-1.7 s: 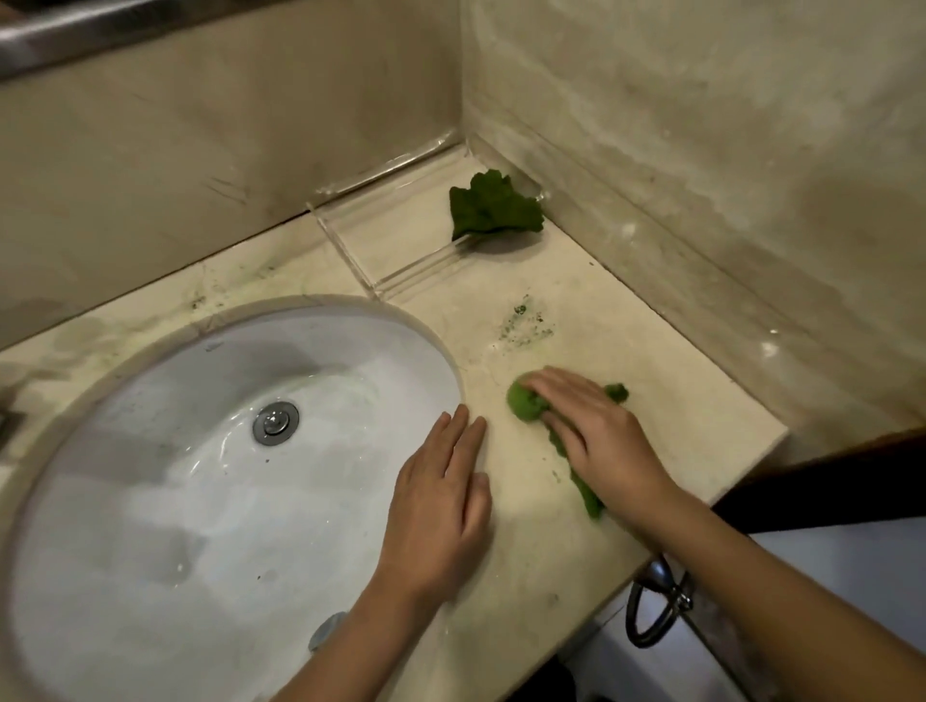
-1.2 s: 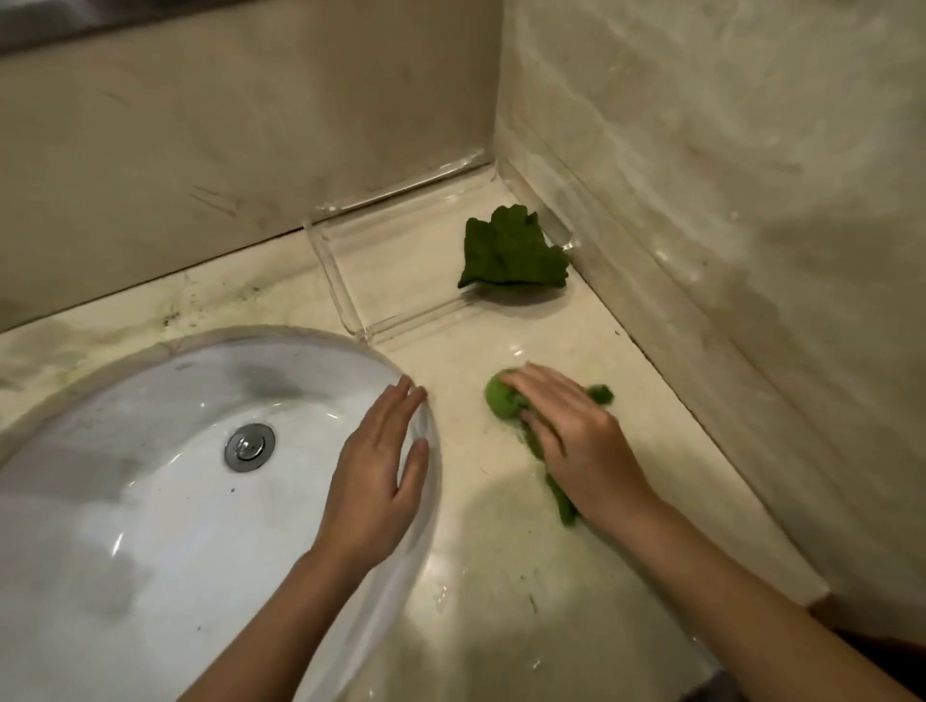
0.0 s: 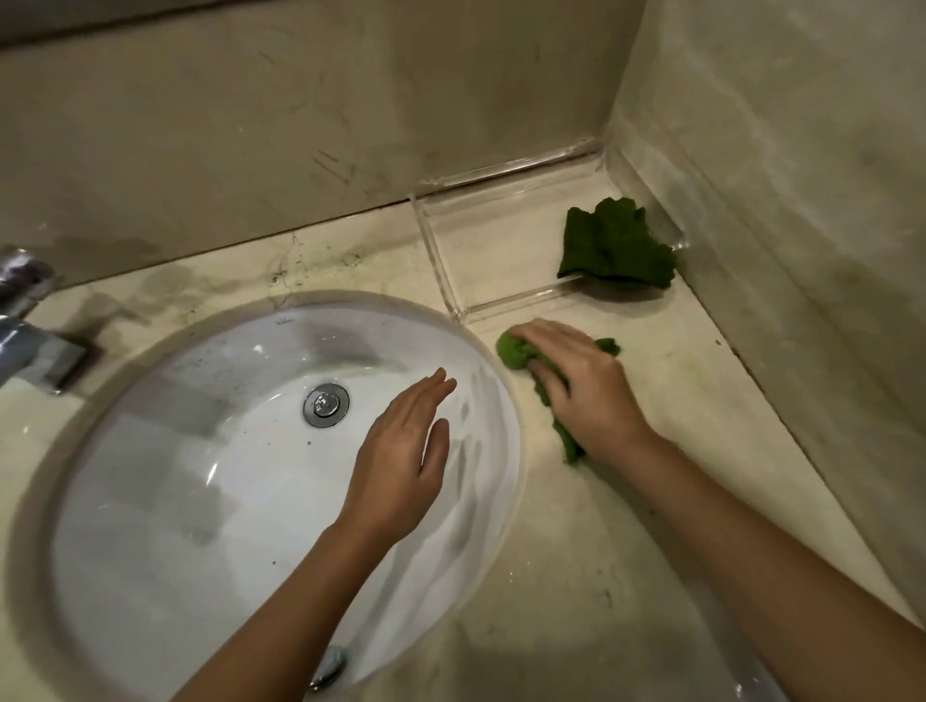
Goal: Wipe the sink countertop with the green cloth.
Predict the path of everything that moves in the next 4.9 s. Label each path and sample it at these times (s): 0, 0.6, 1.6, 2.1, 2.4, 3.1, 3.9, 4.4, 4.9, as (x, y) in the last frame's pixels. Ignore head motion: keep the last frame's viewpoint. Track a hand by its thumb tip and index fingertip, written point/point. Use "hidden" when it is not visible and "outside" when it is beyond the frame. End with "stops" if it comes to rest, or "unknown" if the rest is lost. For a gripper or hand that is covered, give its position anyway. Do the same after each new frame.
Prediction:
light green cloth: (553, 379) (665, 378) (691, 384) (639, 467) (676, 470) (619, 555) (758, 536) (666, 351) (728, 420)
left hand: (444, 422)/(456, 379) (572, 355)/(567, 327) (572, 351)/(571, 319) (570, 353)/(574, 315) (573, 354)/(577, 314) (523, 387)/(538, 349) (600, 387)/(604, 349) (605, 362)/(612, 316) (604, 361)/(612, 317)
right hand: (539, 369)/(517, 331) (656, 372)/(646, 326) (689, 373)/(682, 331) (636, 451)/(624, 410) (666, 455)/(663, 410) (616, 539)/(594, 489) (743, 520)/(747, 462) (666, 353)/(658, 301) (701, 408)/(711, 398)

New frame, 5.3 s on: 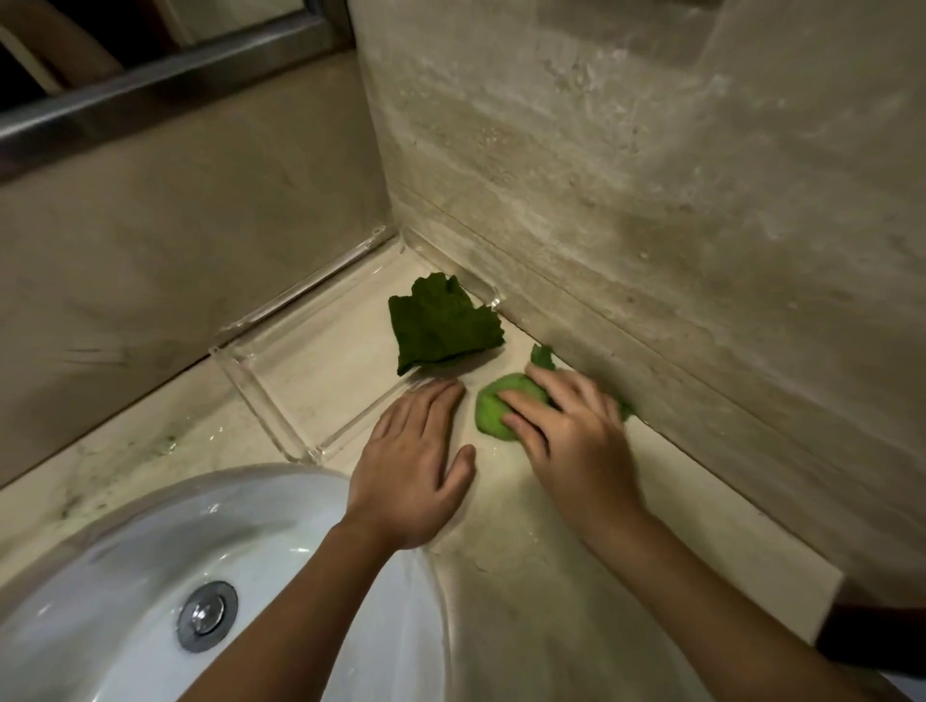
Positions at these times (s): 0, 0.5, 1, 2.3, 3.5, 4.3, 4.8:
light green cloth: (528, 402) (513, 363) (552, 403) (559, 410) (610, 607) (593, 654) outside
left hand: (473, 442)/(461, 384) (474, 440)/(466, 385) (473, 442)/(464, 391) (474, 445)/(464, 391) (522, 503)/(509, 434) (522, 506)/(509, 433) (494, 516)/(499, 470)
right hand: (512, 411)/(507, 396) (503, 386)/(490, 361) (544, 432)/(529, 410) (533, 426)/(532, 406) (610, 637)/(596, 606) (591, 694)/(576, 660) outside

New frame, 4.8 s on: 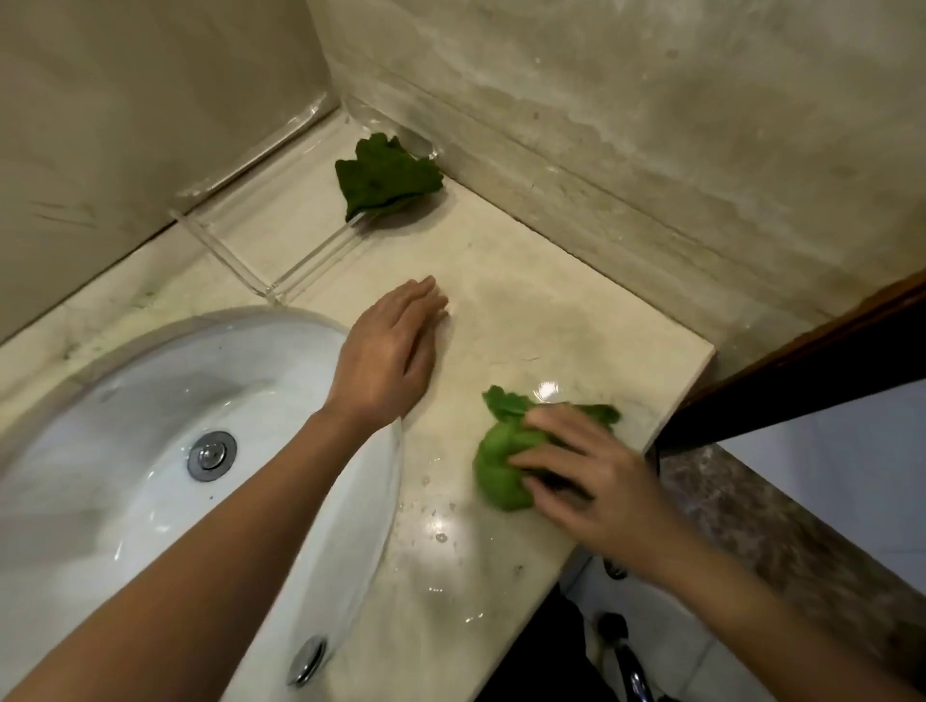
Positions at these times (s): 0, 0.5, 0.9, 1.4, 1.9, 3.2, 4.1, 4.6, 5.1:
light green cloth: (527, 449) (538, 473) (504, 536) (522, 533) (502, 474) (465, 495) (233, 401) (128, 289) (98, 326)
left hand: (433, 323)/(440, 295) (333, 425)/(361, 404) (337, 500)/(365, 468) (366, 541)/(385, 512) (357, 543)/(364, 505) (307, 644)/(302, 591) (79, 575)/(92, 529) (11, 427)/outside (14, 421)/outside
right hand: (527, 479)/(512, 461) (535, 495)/(521, 480) (505, 572)/(493, 551) (524, 561)/(511, 542) (499, 500)/(484, 482) (464, 522)/(454, 493) (235, 401)/(193, 380) (117, 280)/(110, 262) (93, 344)/(86, 332)

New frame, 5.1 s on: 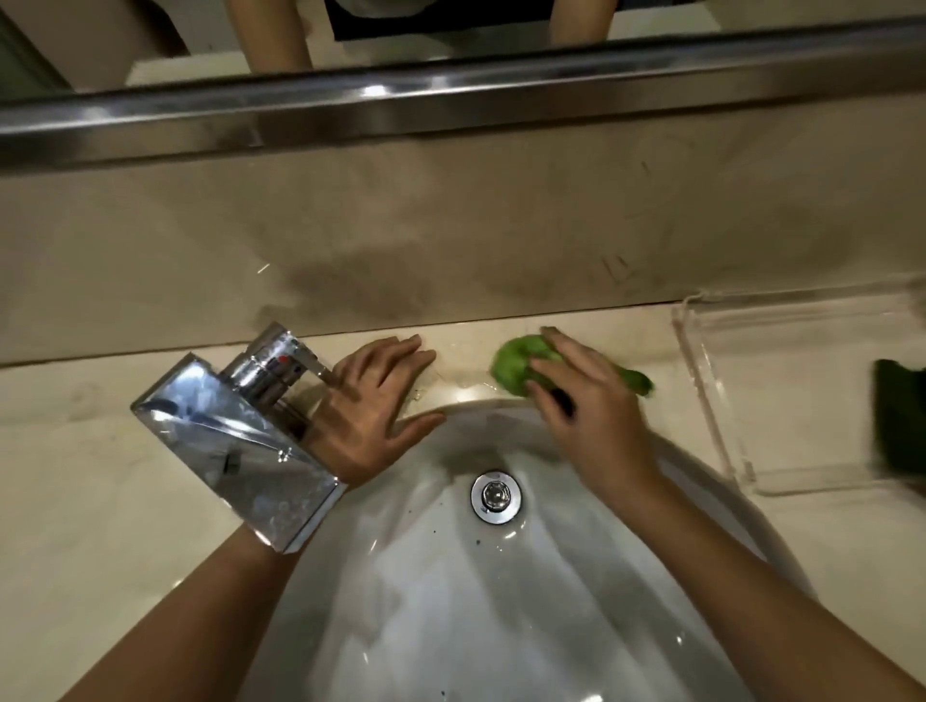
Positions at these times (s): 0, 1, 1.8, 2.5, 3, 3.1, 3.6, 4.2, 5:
light green cloth: (550, 371) (598, 361) (622, 364) (608, 376) (585, 359) (583, 357) (454, 381) (454, 380) (417, 411)
left hand: (441, 408)/(428, 351) (444, 406)/(428, 347) (444, 407)/(426, 345) (444, 408)/(425, 347) (420, 534)/(408, 459) (378, 583)/(361, 506) (284, 506)/(232, 429) (285, 497)/(240, 427) (281, 496)/(233, 419)
right hand: (536, 385)/(534, 365) (581, 368)/(583, 353) (609, 371)/(611, 360) (599, 385)/(602, 372) (580, 381)/(586, 338) (576, 382)/(581, 335) (415, 391)/(425, 357) (451, 396)/(446, 372) (413, 429)/(402, 408)

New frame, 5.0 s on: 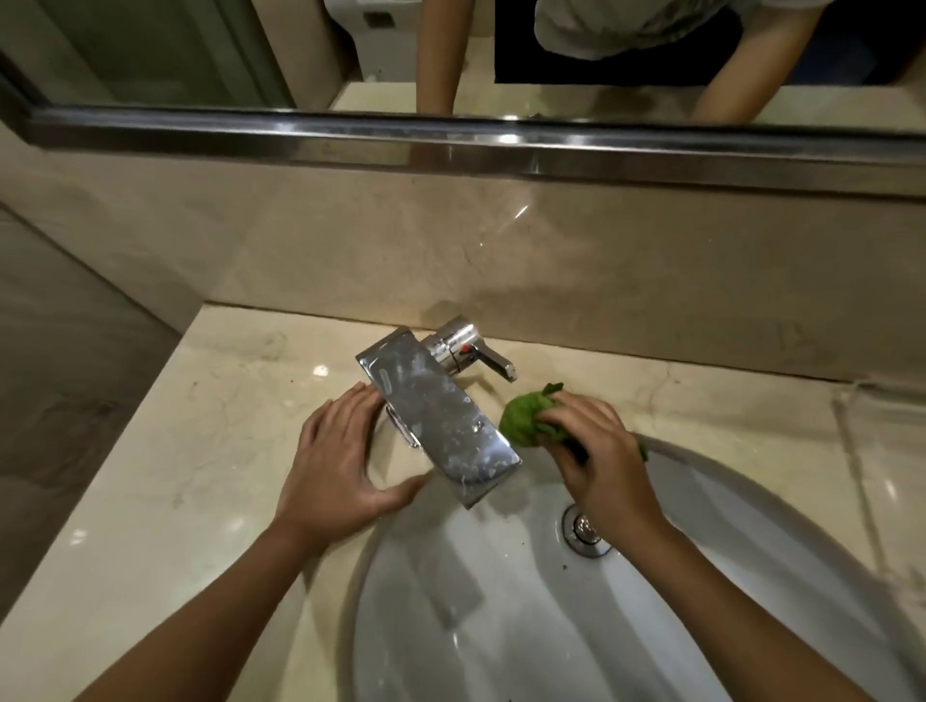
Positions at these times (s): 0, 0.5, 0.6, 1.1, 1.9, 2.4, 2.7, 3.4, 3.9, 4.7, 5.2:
light green cloth: (550, 424) (563, 475) (548, 492) (384, 431) (464, 468) (416, 506) (488, 448) (336, 460) (272, 516) (315, 611) (370, 590)
left hand: (428, 466)/(388, 390) (413, 477)/(385, 386) (365, 469)/(351, 387) (258, 450)/(289, 420) (319, 459)/(342, 410) (322, 458)/(347, 407) (321, 455)/(347, 405) (205, 432)/(247, 413) (183, 472)/(222, 449) (197, 517)/(224, 488) (221, 578)/(254, 547)
right hand: (542, 440)/(537, 418) (544, 497)/(539, 478) (521, 514)/(517, 496) (336, 450)/(336, 421) (423, 482)/(429, 460) (377, 526)/(376, 503) (451, 449)/(463, 432) (287, 495)/(275, 466) (219, 552)/(203, 525) (231, 663)/(244, 631) (319, 643)/(305, 614)

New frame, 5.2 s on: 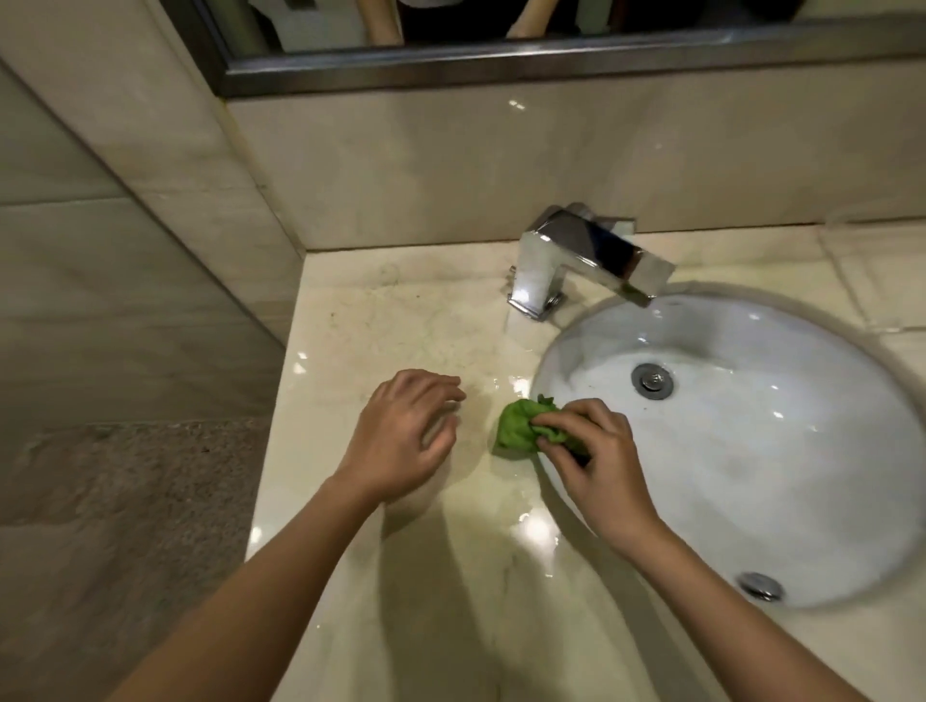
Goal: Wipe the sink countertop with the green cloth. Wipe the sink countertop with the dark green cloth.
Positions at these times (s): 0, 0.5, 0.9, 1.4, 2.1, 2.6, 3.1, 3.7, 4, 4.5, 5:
light green cloth: (535, 430) (798, 375) (899, 254) (863, 290) (868, 286) (868, 286) (868, 286) (868, 286) hidden hidden hidden
dark green cloth: hidden outside outside outside outside outside (858, 355) (474, 345) (394, 284) (428, 306) (433, 285)
left hand: (452, 419)/(459, 402) (680, 457)/(676, 427) (797, 311)/(762, 287) (823, 291)/(790, 270) (861, 272)/(824, 271) (871, 278)/(837, 272) (683, 388)/(671, 367) (344, 348)/(342, 329) (333, 311)/(328, 289) stops
right hand: (542, 441)/(529, 422) (836, 380)/(853, 350) outside outside outside outside (837, 342)/(837, 306) (465, 344)/(457, 313) (393, 290)/(391, 264) (398, 303)/(396, 279) (400, 283)/(404, 245)

